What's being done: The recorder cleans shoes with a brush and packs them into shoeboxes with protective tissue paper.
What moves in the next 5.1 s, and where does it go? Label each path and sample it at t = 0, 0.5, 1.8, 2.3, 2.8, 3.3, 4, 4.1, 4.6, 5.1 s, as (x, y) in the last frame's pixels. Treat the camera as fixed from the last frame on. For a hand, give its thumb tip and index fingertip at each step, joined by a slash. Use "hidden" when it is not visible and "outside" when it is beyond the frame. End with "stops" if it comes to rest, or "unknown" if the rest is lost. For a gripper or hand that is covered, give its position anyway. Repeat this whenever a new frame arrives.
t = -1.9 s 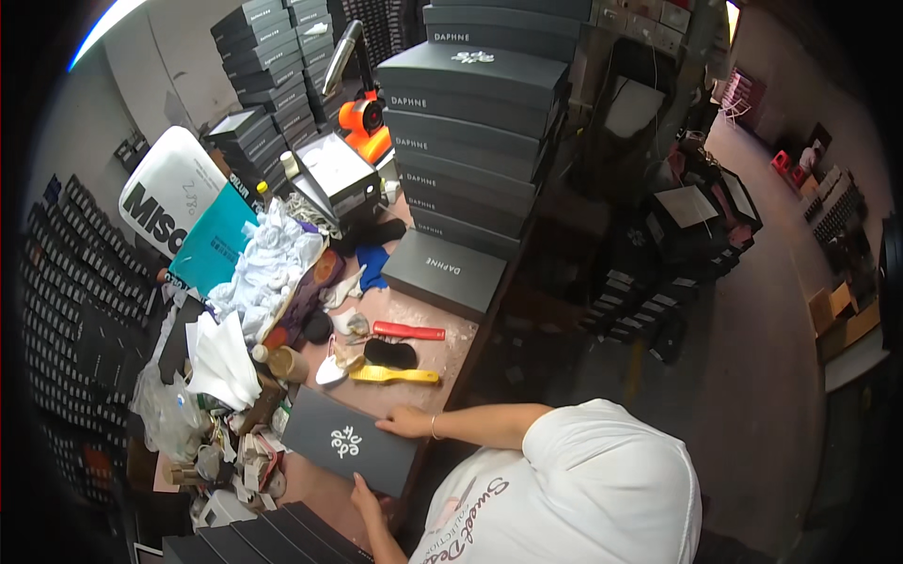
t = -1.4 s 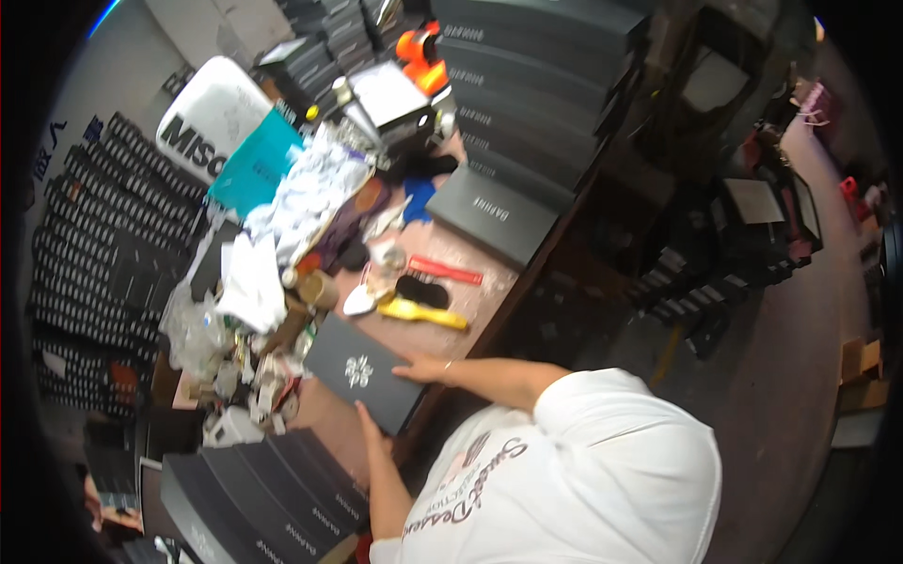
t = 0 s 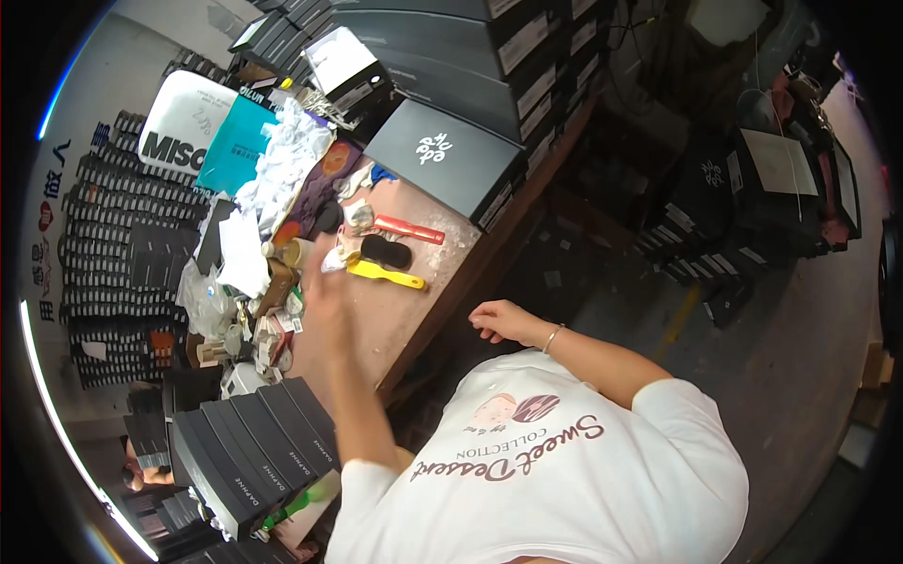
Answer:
dark gray shoebox base: (213, 468) (209, 470) (291, 376) (245, 350) stops
dark gray shoebox lid: (190, 472) (189, 474) (271, 347) (249, 386) stops
cream pointed shoe with bow: hidden hidden hidden (315, 312) (308, 335) (329, 359) (337, 360) (336, 364) (320, 366) (334, 350)
white foam toe insert: hidden hidden hidden hidden hidden hidden hidden hidden (303, 359) (316, 343)
left hand: (337, 272)/(319, 249) (204, 495)/(213, 494) (317, 362)/(334, 355) (334, 348)/(328, 338) (302, 339)/(299, 328) (311, 364)/(307, 354) (319, 370)/(313, 357) (318, 370)/(314, 358) (302, 373)/(298, 363) (316, 356)/(308, 350)
right hand: (473, 321)/(471, 324) (277, 449)/(274, 436) (318, 309)/(334, 319) (371, 343)/(366, 333) (307, 353)/(295, 336) (321, 338)/(315, 329) (320, 325)/(319, 320) (323, 323)/(323, 319) (332, 330)/(312, 306) (321, 331)/(294, 310)

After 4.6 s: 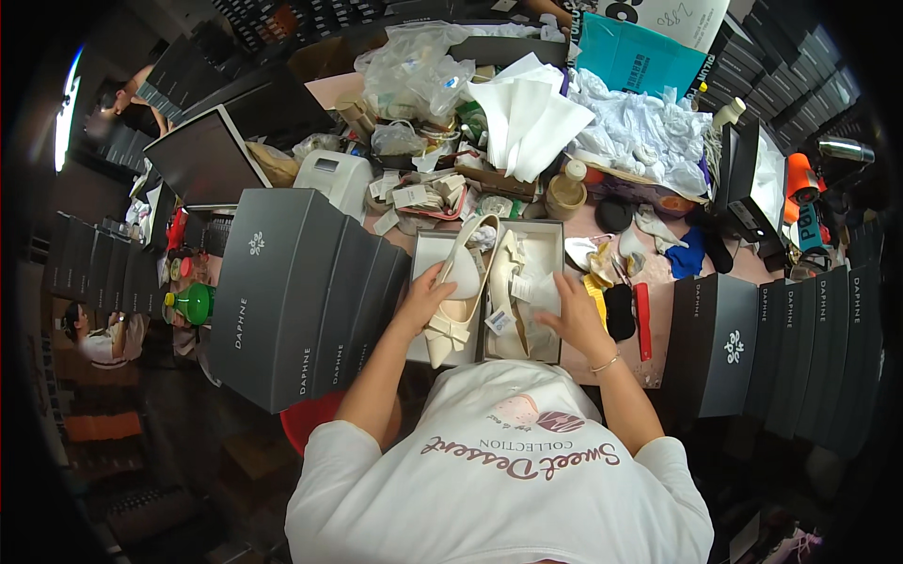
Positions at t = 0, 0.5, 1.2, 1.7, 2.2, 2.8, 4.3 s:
cream pointed shoe with bow: (463, 289) (501, 307) (465, 304) (491, 258) (524, 267) (481, 309) (506, 301)
white foam toe insert: (467, 272) (508, 292) (506, 291) (515, 265) (554, 285) (529, 258) (535, 263)
small blue and white label: hidden hidden hidden hidden hidden (486, 371) (521, 361)
left hand: (453, 284)/(452, 263) (499, 305)/(486, 278) (494, 294)/(494, 267) (505, 272)/(504, 246) (521, 282)/(499, 236) (458, 278)/(498, 280) (469, 260)/(511, 265)
right hand: (541, 313)/(555, 274) (526, 292)/(538, 250) (529, 278)/(515, 252) (526, 279)/(532, 256) (558, 291)/(563, 282) (540, 253)/(535, 244) (547, 259)/(549, 240)

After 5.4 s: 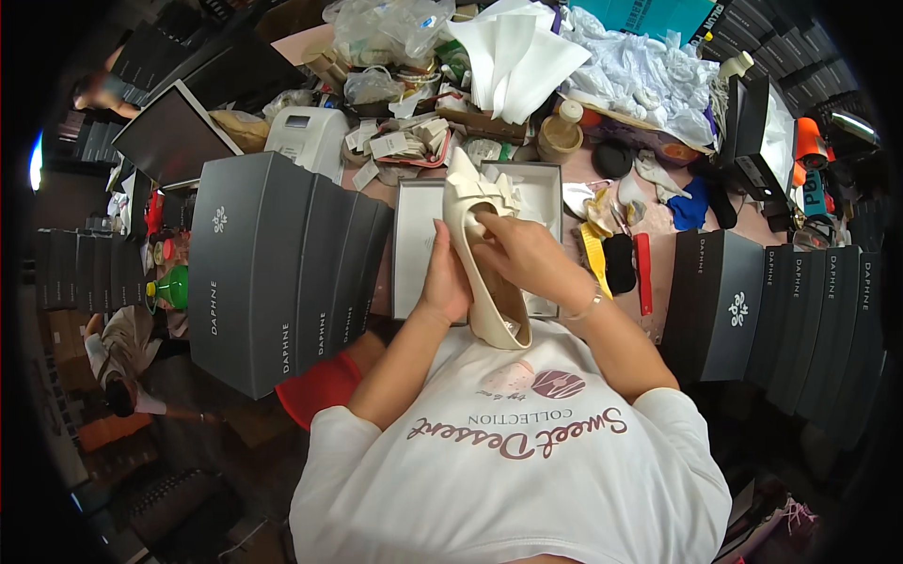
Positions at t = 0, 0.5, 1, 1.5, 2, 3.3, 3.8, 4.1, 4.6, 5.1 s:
cream pointed shoe with bow: (484, 258) (452, 266) (463, 268) (495, 284) (475, 265) (420, 222) stops
cream pointed shoe with bow: (502, 220) (502, 220) (502, 220) (502, 220) (502, 220) (484, 236) (478, 238) (493, 249) (488, 255) (502, 248)
white foam toe insert: (477, 221) (440, 228) (452, 232) (459, 231) (465, 229) (419, 196) (419, 196) hidden hidden hidden
small blue and white label: hidden hidden (517, 270) (462, 168) hidden hidden hidden hidden hidden hidden
crumpled white tissue wad: hidden hidden hidden hidden (515, 251) (486, 230) (524, 216) (492, 237) (481, 219) hidden
left hand: (432, 220)/(489, 217) (405, 232)/(456, 233) (417, 232)/(468, 235) (467, 237)/(497, 238) (444, 231)/(484, 235) (471, 223)/(490, 226) (440, 217)/(482, 221) (471, 232)/(492, 232) (460, 231)/(486, 233) (467, 226)/(505, 233)
right hand: (486, 248)/(490, 236) (496, 291)/(498, 284) (514, 278)/(514, 260) (477, 220)/(466, 181) (514, 275)/(516, 236) (497, 272)/(503, 260) (515, 240)/(519, 217) (500, 260)/(504, 233) (489, 244)/(490, 239) (488, 255)/(491, 218)

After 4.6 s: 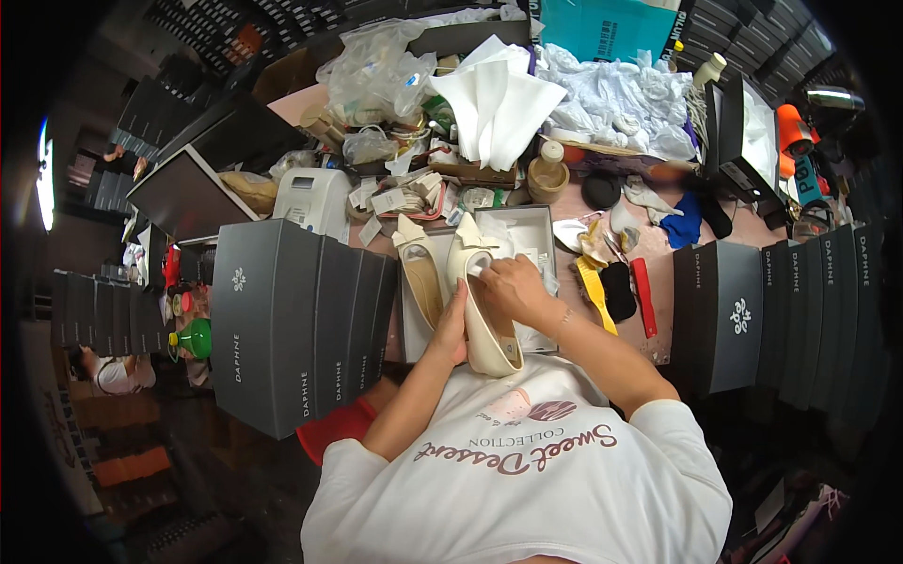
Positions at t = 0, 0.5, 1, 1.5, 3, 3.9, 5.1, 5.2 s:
cream pointed shoe with bow: (484, 300) (497, 293) (487, 293) (501, 295) (487, 302) (484, 271) (485, 284) (490, 288)
left hand: (459, 279)/(485, 278) (465, 274)/(503, 277) (451, 280)/(496, 276) (462, 277)/(504, 273) (483, 301)/(484, 269) (474, 287)/(461, 241) (453, 266)/(466, 253) (454, 271)/(457, 253)
right hand: (488, 289)/(489, 284) (485, 300)/(485, 265) (494, 310)/(491, 280) (496, 276)/(495, 269) (494, 285)/(491, 267) (497, 265)/(524, 197) (492, 333)/(481, 298) (501, 337)/(487, 299)

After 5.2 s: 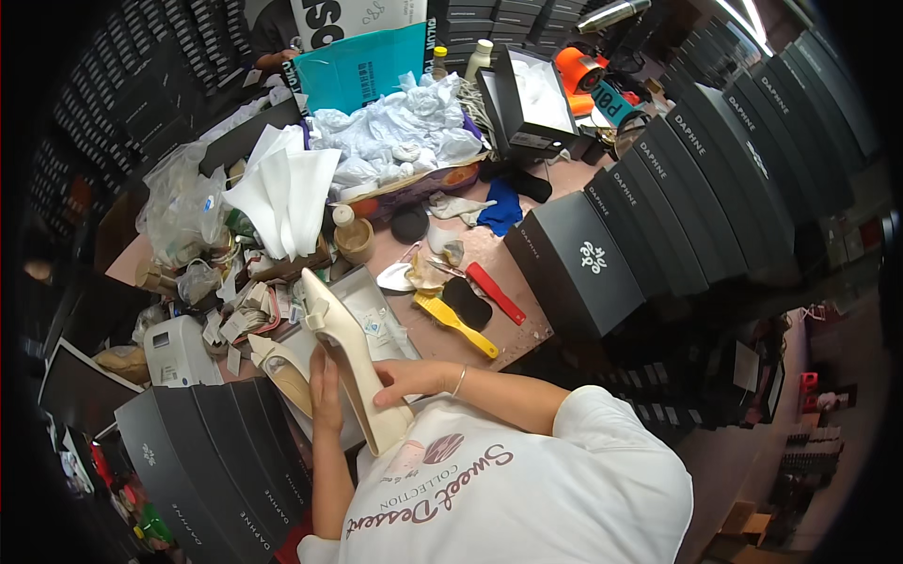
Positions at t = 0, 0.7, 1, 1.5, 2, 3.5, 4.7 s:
cream pointed shoe with bow: (285, 375) (302, 375) (314, 385) (364, 411) (383, 404) (361, 370) (344, 391)
cream pointed shoe with bow: (353, 362) (372, 331) (376, 343) (349, 317) stops
small yellow cleaning sponge: hidden (419, 274) (419, 274) (419, 274) (418, 271) (343, 215) (351, 213)
left hand: (311, 365)/(308, 347) (278, 404)/(328, 378) (293, 415)/(330, 380) (308, 406)/(358, 387) (342, 370)/(376, 353) (333, 340)/(365, 323) (309, 355)/(341, 334)
right hand: (373, 403)/(350, 375) (380, 378)/(379, 331) (387, 395)/(386, 339) (363, 379)/(355, 346) (425, 302)/(420, 291) (351, 235)/(340, 215) (358, 226)/(349, 206)

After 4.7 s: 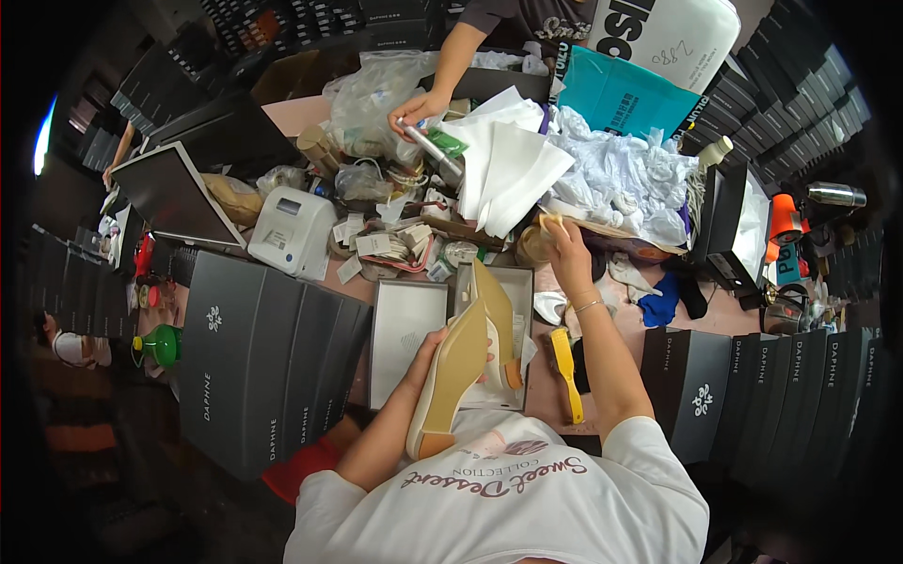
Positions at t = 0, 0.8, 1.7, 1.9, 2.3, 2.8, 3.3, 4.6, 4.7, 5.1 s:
cream pointed shoe with bow: (450, 378) (446, 406) (448, 397) (444, 396) (444, 395) (446, 399) (433, 380) (426, 338) stops
cream pointed shoe with bow: (495, 317) (495, 317) (495, 317) (495, 317) (495, 317) (495, 317) (494, 314) (463, 398) (458, 392) (456, 404)
small yellow cleaning sponge: (552, 224) (468, 338) (467, 385) (454, 375) (460, 308) (485, 340) hidden (527, 291) (511, 329) hidden
left hand: (441, 326)/(477, 325) (433, 350)/(471, 349) (436, 346)/(479, 348) (430, 343)/(474, 344) (430, 342)/(471, 342) (436, 338)/(478, 343) (415, 329)/(454, 324) (466, 342)/(504, 347) (465, 343)/(499, 342) (460, 354)/(484, 344)
right hand: (550, 240)/(555, 218) (464, 355)/(468, 351) (472, 396)/(473, 393) (461, 387)/(461, 381) (449, 342)/(449, 337) (476, 388)/(476, 386) (487, 324)/(493, 321) (524, 310)/(527, 308) (515, 340)/(521, 335) (476, 372)/(484, 369)

